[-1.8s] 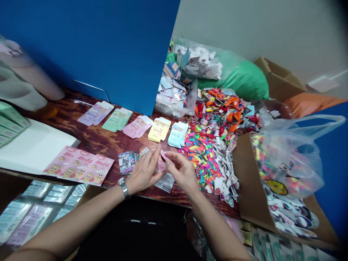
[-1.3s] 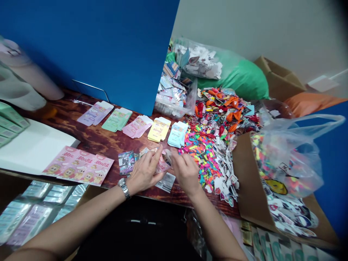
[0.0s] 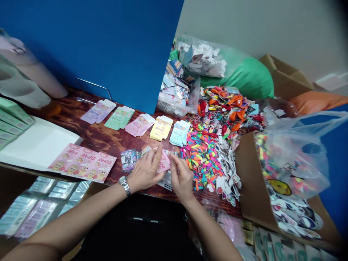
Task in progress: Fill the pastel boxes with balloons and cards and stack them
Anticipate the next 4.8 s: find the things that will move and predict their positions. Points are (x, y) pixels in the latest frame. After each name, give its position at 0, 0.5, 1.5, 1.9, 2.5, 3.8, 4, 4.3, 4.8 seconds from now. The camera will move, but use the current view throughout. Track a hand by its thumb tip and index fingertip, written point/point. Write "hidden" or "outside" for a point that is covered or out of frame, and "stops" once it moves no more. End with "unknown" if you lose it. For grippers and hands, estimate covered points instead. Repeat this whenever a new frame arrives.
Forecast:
pink paper box: (164, 162) (158, 163) (100, 160) (98, 157) (98, 167) stops
pink paper box: (138, 125) (138, 125) (138, 125) (137, 126) (139, 134) (145, 149) (148, 153) (146, 159) (155, 163)
left hand: (163, 169)/(162, 145) (157, 171)/(158, 147) (102, 170)/(95, 151) (110, 167)/(107, 149) (146, 141)/(128, 119) (148, 157)/(140, 133) (150, 158)/(145, 135) (154, 172)/(136, 140) (156, 174)/(155, 151)
right hand: (173, 164)/(169, 154) (165, 167)/(168, 152) (116, 162)/(110, 147) (138, 129)/(142, 116) (143, 123)/(137, 115) (152, 153)/(146, 143) (152, 156)/(148, 143) (160, 149)/(156, 144) (169, 162)/(173, 150)

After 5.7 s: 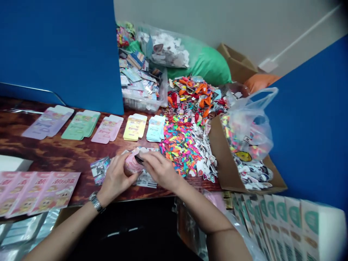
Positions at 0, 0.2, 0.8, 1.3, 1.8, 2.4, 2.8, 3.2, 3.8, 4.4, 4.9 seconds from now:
pink paper box: (133, 162) (133, 163) (139, 164) (140, 164) (141, 165) (144, 163) (154, 153) (155, 155) (152, 152) (153, 152) (149, 152)
dark foil card pack: (139, 158) (139, 160) (143, 162) (145, 162) (146, 164) (148, 160) hidden hidden hidden hidden hidden
white die-cut sticker: hidden hidden hidden (190, 142) (192, 141) (177, 141) (170, 147) (162, 154) hidden hidden hidden
small red trinket: hidden hidden hidden hidden hidden hidden hidden hidden hidden (173, 114) (154, 141)
left hand: (137, 169)/(132, 153) (138, 169)/(131, 152) (141, 172)/(136, 152) (141, 172)/(137, 152) (142, 174)/(138, 154) (145, 170)/(141, 152) (150, 161)/(150, 143) (149, 162)/(152, 144) (148, 160)/(147, 142) (148, 161)/(147, 142) (149, 160)/(145, 140)
right hand: (148, 162)/(140, 155) (182, 145)/(178, 141) (199, 136)/(197, 137) (194, 138)/(194, 141) (191, 140)/(193, 137) (177, 140)/(177, 140) (172, 145)/(171, 147) (161, 153)/(162, 157) (176, 121)/(172, 121) (174, 116)/(172, 114) (159, 144)/(156, 145)

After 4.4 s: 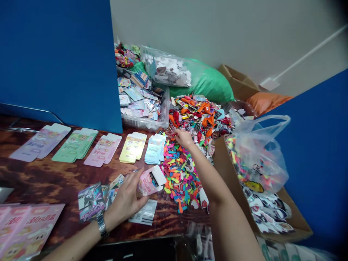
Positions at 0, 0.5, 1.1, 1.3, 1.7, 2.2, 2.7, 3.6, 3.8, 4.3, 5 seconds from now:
pink paper box: (150, 181) (136, 195) (119, 213) (107, 220) (90, 244) (84, 253) outside outside outside outside outside
pink paper box: (103, 149) (103, 149) (103, 149) (103, 149) (103, 149) (103, 149) (103, 149) (103, 149) (103, 149) (103, 149) (110, 146)
small red trinket: (174, 134) (151, 172) (145, 184) hidden hidden hidden hidden hidden hidden hidden hidden
left hand: (144, 191)/(144, 169) (145, 191)/(141, 167) (142, 197)/(137, 172) (140, 194)/(134, 170) (136, 199)/(127, 170) (131, 209)/(126, 186) (130, 209)/(119, 179) (111, 216)/(99, 187) (80, 228)/(67, 199) (92, 181)/(78, 160) (117, 157)/(104, 144)
right hand: (175, 136)/(174, 134) (157, 175)/(153, 176) (142, 193)/(142, 182) (143, 192)/(137, 181) (144, 201)/(138, 193) (137, 203)/(129, 195) (133, 199)/(128, 195) (113, 218)/(103, 200) (107, 216)/(96, 200) (102, 209)/(87, 202) (108, 197)/(96, 187)

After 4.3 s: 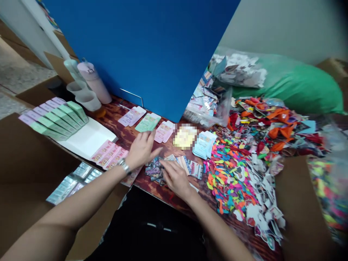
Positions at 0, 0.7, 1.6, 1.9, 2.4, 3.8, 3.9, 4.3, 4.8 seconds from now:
pink paper box: (144, 170) (135, 171) stops
pink paper box: (164, 131) (168, 130) (166, 132) (168, 143) (176, 152) (179, 156) (179, 156) (178, 155) (158, 132)
left hand: (160, 149)/(155, 132) (172, 140)/(164, 128) (168, 131)/(162, 125) (168, 133)/(166, 137) (182, 160)/(173, 134) (180, 162)/(176, 137) (179, 162)/(178, 137) (183, 175)/(173, 133) (171, 147)/(162, 129)
right hand: (164, 170)/(158, 161) (172, 164)/(167, 153) (169, 162)/(164, 152) (178, 144)/(177, 134) (182, 147)/(182, 148) (184, 162)/(184, 148) (182, 165)/(183, 149) (192, 150)/(189, 144) (150, 171)/(152, 152)

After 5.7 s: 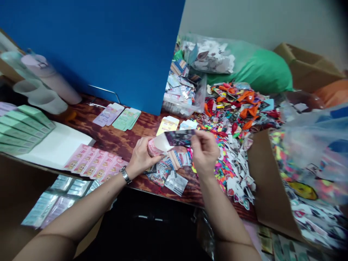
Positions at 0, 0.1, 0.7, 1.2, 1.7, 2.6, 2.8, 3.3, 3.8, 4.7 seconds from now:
pink paper box: (158, 146) (159, 148) (173, 155) (175, 157) (186, 158) (186, 156) (186, 155) (186, 155) (186, 155) (183, 150)
dark foil card pack: (179, 138) (173, 144) (176, 154) (179, 156) (189, 157) hidden hidden hidden hidden hidden
black and white sticker: hidden hidden hidden (225, 151) (216, 152) (192, 154) hidden hidden hidden hidden
small keychain trinket: hidden hidden hidden hidden hidden hidden hidden hidden (214, 121) (224, 113)
left hand: (163, 155)/(154, 140) (166, 156)/(159, 141) (177, 164)/(172, 146) (179, 166)/(175, 148) (184, 165)/(185, 149) (182, 161)/(187, 147) (183, 160)/(185, 144) (181, 160)/(185, 143) (182, 161)/(187, 143) (184, 156)/(181, 141)
right hand: (195, 138)/(194, 132) (183, 142)/(179, 137) (229, 161)/(227, 157) (223, 152)/(222, 151) (215, 153)/(215, 156) (194, 155)/(193, 153) (211, 128)/(207, 129) (212, 121)/(214, 119) (213, 121)/(213, 121) (221, 113)/(220, 115)

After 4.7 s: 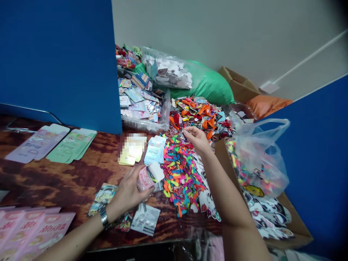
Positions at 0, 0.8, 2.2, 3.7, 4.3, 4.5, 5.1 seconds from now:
pink paper box: (148, 177) (138, 185) (145, 183) (126, 200) (118, 204) (119, 205) (94, 210)
small keychain trinket: (186, 130) (140, 174) hidden hidden hidden hidden hidden
left hand: (150, 184)/(146, 165) (143, 190)/(138, 169) (146, 193)/(142, 171) (131, 207)/(122, 179) (125, 208)/(113, 181) (124, 211)/(114, 182) (89, 236)/(92, 202)
right hand: (183, 131)/(183, 131) (146, 174)/(140, 167) (170, 138)/(171, 133) (137, 199)/(129, 193) (127, 211)/(117, 199) (128, 213)/(122, 197) (102, 219)/(93, 205)

